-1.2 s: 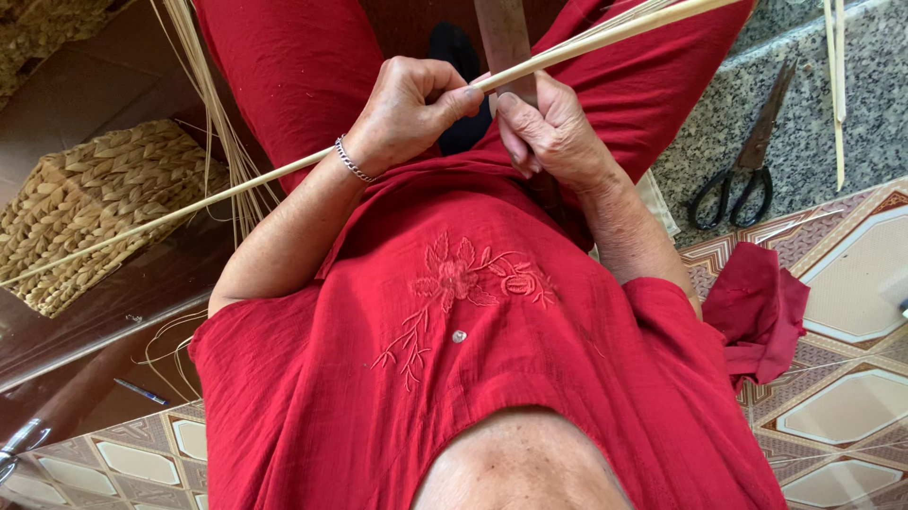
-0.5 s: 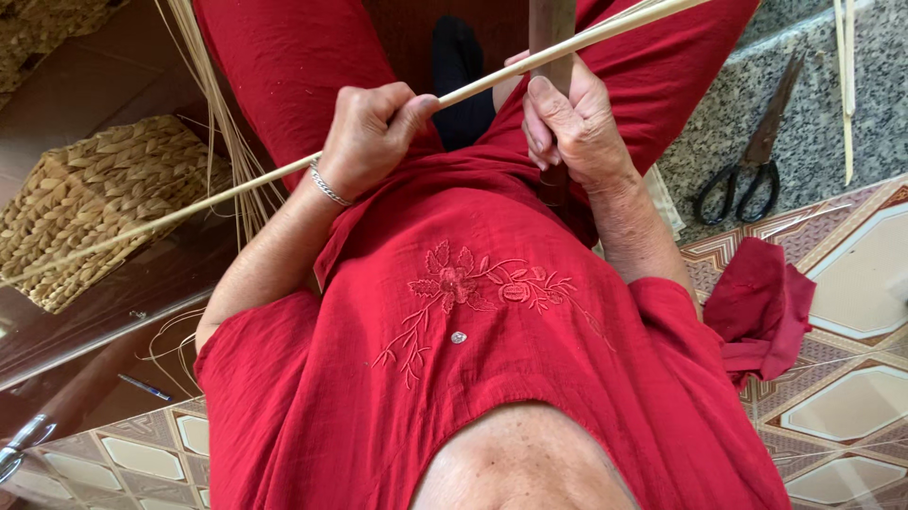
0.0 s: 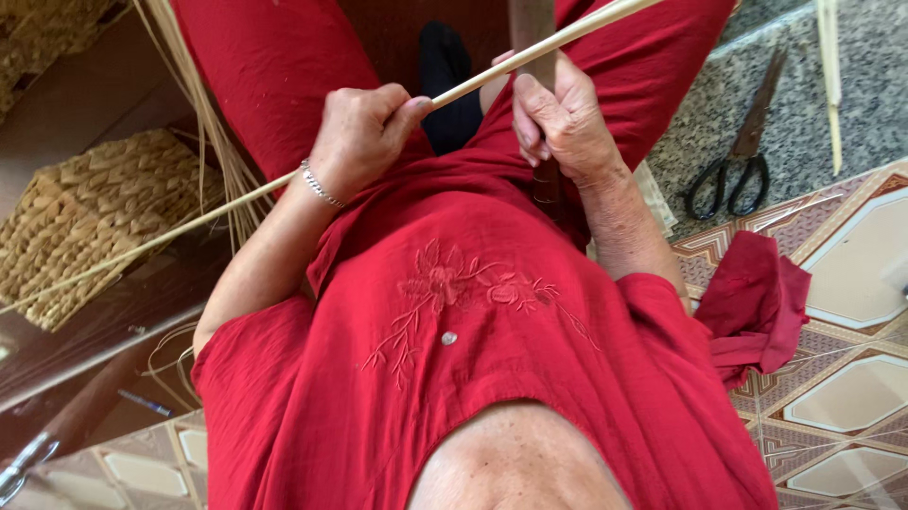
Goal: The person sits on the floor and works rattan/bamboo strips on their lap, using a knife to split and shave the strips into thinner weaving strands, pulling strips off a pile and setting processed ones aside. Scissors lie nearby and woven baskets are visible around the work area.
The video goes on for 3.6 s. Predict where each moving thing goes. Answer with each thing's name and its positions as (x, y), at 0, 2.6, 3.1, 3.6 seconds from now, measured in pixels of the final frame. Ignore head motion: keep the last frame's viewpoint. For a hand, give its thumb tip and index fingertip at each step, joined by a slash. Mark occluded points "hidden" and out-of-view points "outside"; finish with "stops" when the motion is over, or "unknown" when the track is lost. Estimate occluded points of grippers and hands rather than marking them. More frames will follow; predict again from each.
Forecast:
broad knife with wooden handle: (536, 78) (542, 93) (526, 61) (546, 50)
long pale rattan strip: (434, 103) hidden hidden (432, 45)
right hand: (519, 81)/(499, 67) (484, 0)/(494, 11) outside/(496, 26) (521, 27)/outside

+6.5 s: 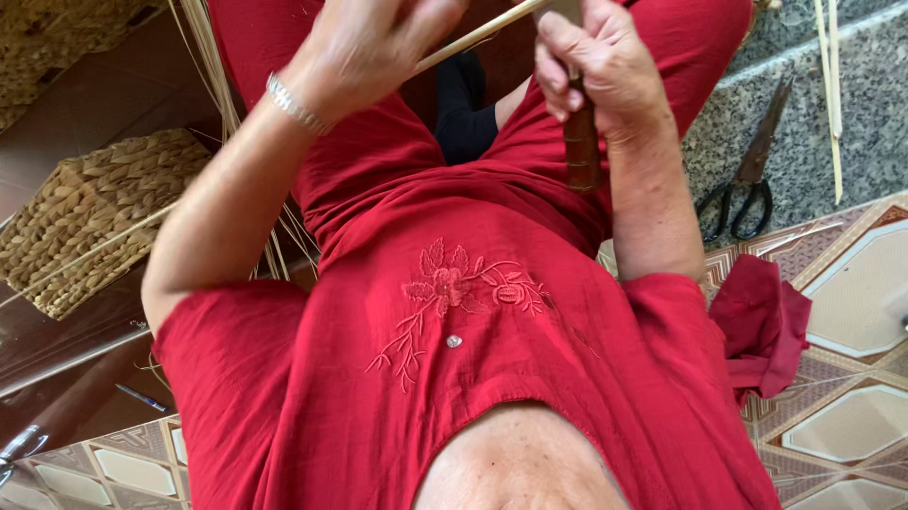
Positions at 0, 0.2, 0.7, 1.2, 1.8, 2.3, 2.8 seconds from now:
broad knife with wooden handle: (572, 78) (560, 86) (514, 81) (562, 63) (496, 74) (515, 47) (480, 41)
long pale rattan strip: (426, 64) (434, 70) (457, 75) (429, 75) (453, 71) (396, 113) (417, 109)
left hand: (444, 22)/(440, 33) (436, 74)/(434, 84) (451, 80)/(447, 90) (425, 78)/(416, 95) (442, 85)/(433, 101) (389, 126)/(387, 151) (412, 116)/(413, 145)
right hand: (544, 18)/(537, 5) (534, 34)/(513, 18) (495, 77)/(479, 71) (533, 41)/(515, 33) (481, 77)/(464, 56) (493, 41)/(473, 29) (470, 50)/(447, 45)

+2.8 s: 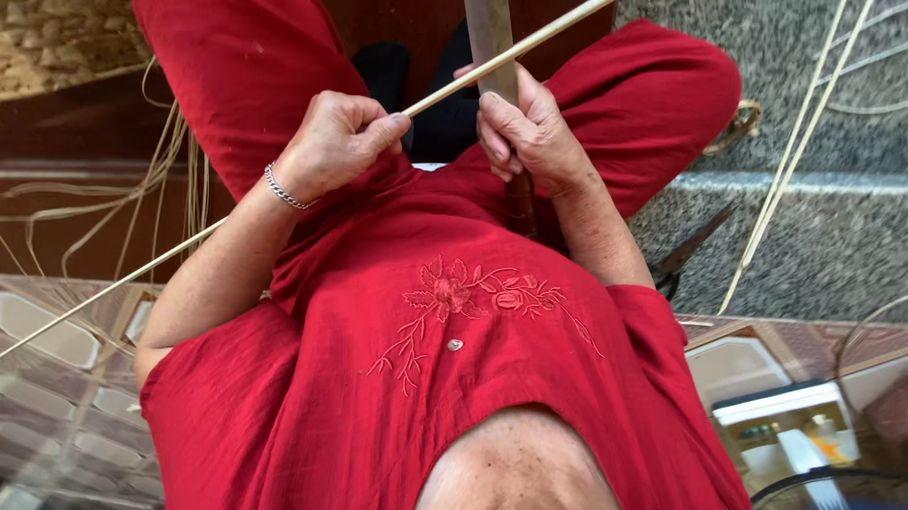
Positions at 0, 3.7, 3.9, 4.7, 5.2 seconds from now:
broad knife with wooden handle: (499, 88) (472, 214) (512, 142) (456, 120) (491, 120)
long pale rattan strip: (411, 112) hidden (423, 93) (397, 124) (346, 145)
right hand: (487, 94)/(467, 72) (416, 143)/(407, 130) (485, 77)/(497, 117) (431, 125)/(422, 111) (473, 101)/(459, 80)

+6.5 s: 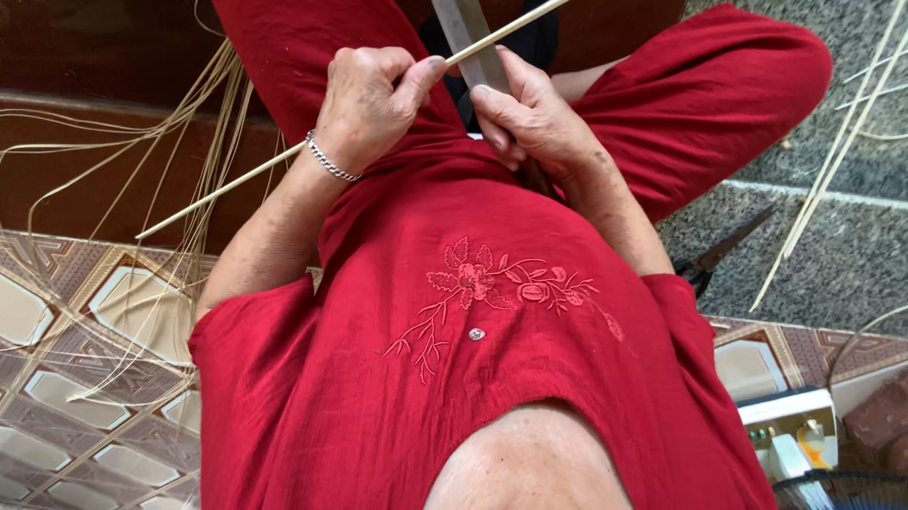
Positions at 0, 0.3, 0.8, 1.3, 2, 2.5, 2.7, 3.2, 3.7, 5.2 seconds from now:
broad knife with wooden handle: (487, 78) (518, 59) (480, 82) (543, 66) (545, 178) (447, 56) (398, 84) (514, 104) (630, 122) outside
long pale rattan strip: (454, 60) (435, 56) (467, 52) (446, 56) outside outside outside outside outside outside
left hand: (439, 61)/(419, 88) (424, 63)/(412, 83) (450, 60)/(435, 88) (422, 67)/(415, 89) unknown
right hand: (480, 89)/(468, 61) (507, 60)/(495, 31) (474, 95)/(460, 56) (525, 61)/(513, 21) (490, 87)/(482, 75) (446, 92)/(449, 107) (394, 122)/(367, 84) (524, 91)/(487, 97) (678, 97)/(623, 86) outside

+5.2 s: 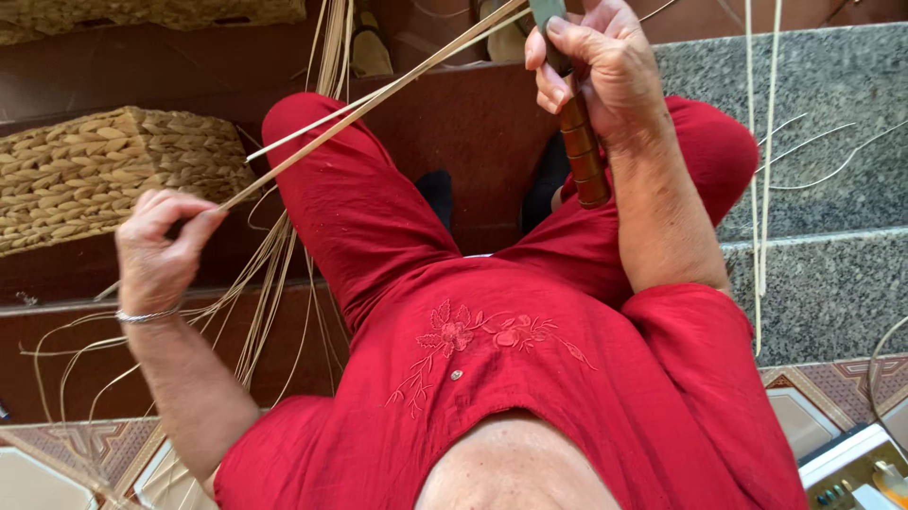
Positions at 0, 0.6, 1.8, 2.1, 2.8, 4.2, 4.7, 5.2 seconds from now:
broad knife with wooden handle: (565, 78) (472, 126) (501, 116) (462, 138) (514, 118) (567, 106) (551, 117) (483, 132)
long pale rattan strip: (333, 130) (410, 101) (348, 149) (399, 124) (346, 157) (320, 172) (321, 173) (423, 103)
left hand: (219, 210)/(216, 214) (402, 108)/(396, 108) (274, 194)/(284, 182) (391, 130)/(387, 129) (284, 207)/(281, 206) (201, 262)/(204, 264) (193, 247)/(174, 230) (425, 111)/(413, 110)
right hand: (558, 22)/(561, 43) (461, 108)/(455, 74) (491, 87)/(493, 51) (453, 121)/(449, 93) (504, 83)/(501, 52) (554, 51)/(549, 73) (534, 62)/(525, 84) (470, 104)/(469, 75)

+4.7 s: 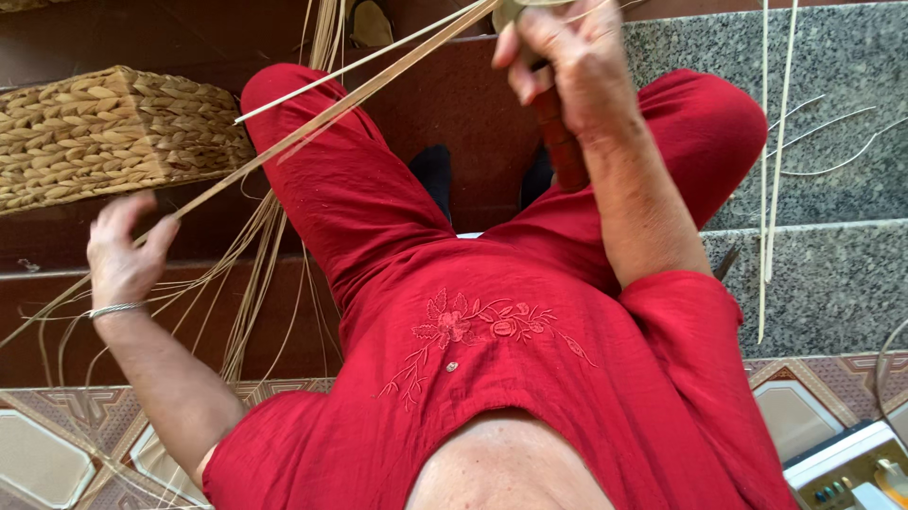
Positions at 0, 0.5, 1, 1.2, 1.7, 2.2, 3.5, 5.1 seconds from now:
broad knife with wooden handle: (542, 74) (471, 89) (521, 65) (532, 64) (569, 55) (579, 57) (503, 87) (591, 66)
long pale rattan strip: (305, 132) (410, 58) (362, 94) (349, 112) (337, 120) (317, 122) (390, 108) (344, 117)
left hand: (180, 209)/(162, 190) (411, 67)/(399, 65) (341, 112)/(336, 114) (314, 141)/(308, 141) (248, 192)/(243, 192) (207, 207)/(201, 207) (383, 119)/(371, 118) (328, 132)/(326, 128)
right hand: (524, 12)/(515, 37) (458, 58)/(457, 28) (508, 13)/(490, 2) (517, 8)/(507, 36) outside/(548, 21) outside/(565, 16) (493, 39)/(483, 17) outside/(587, 38)

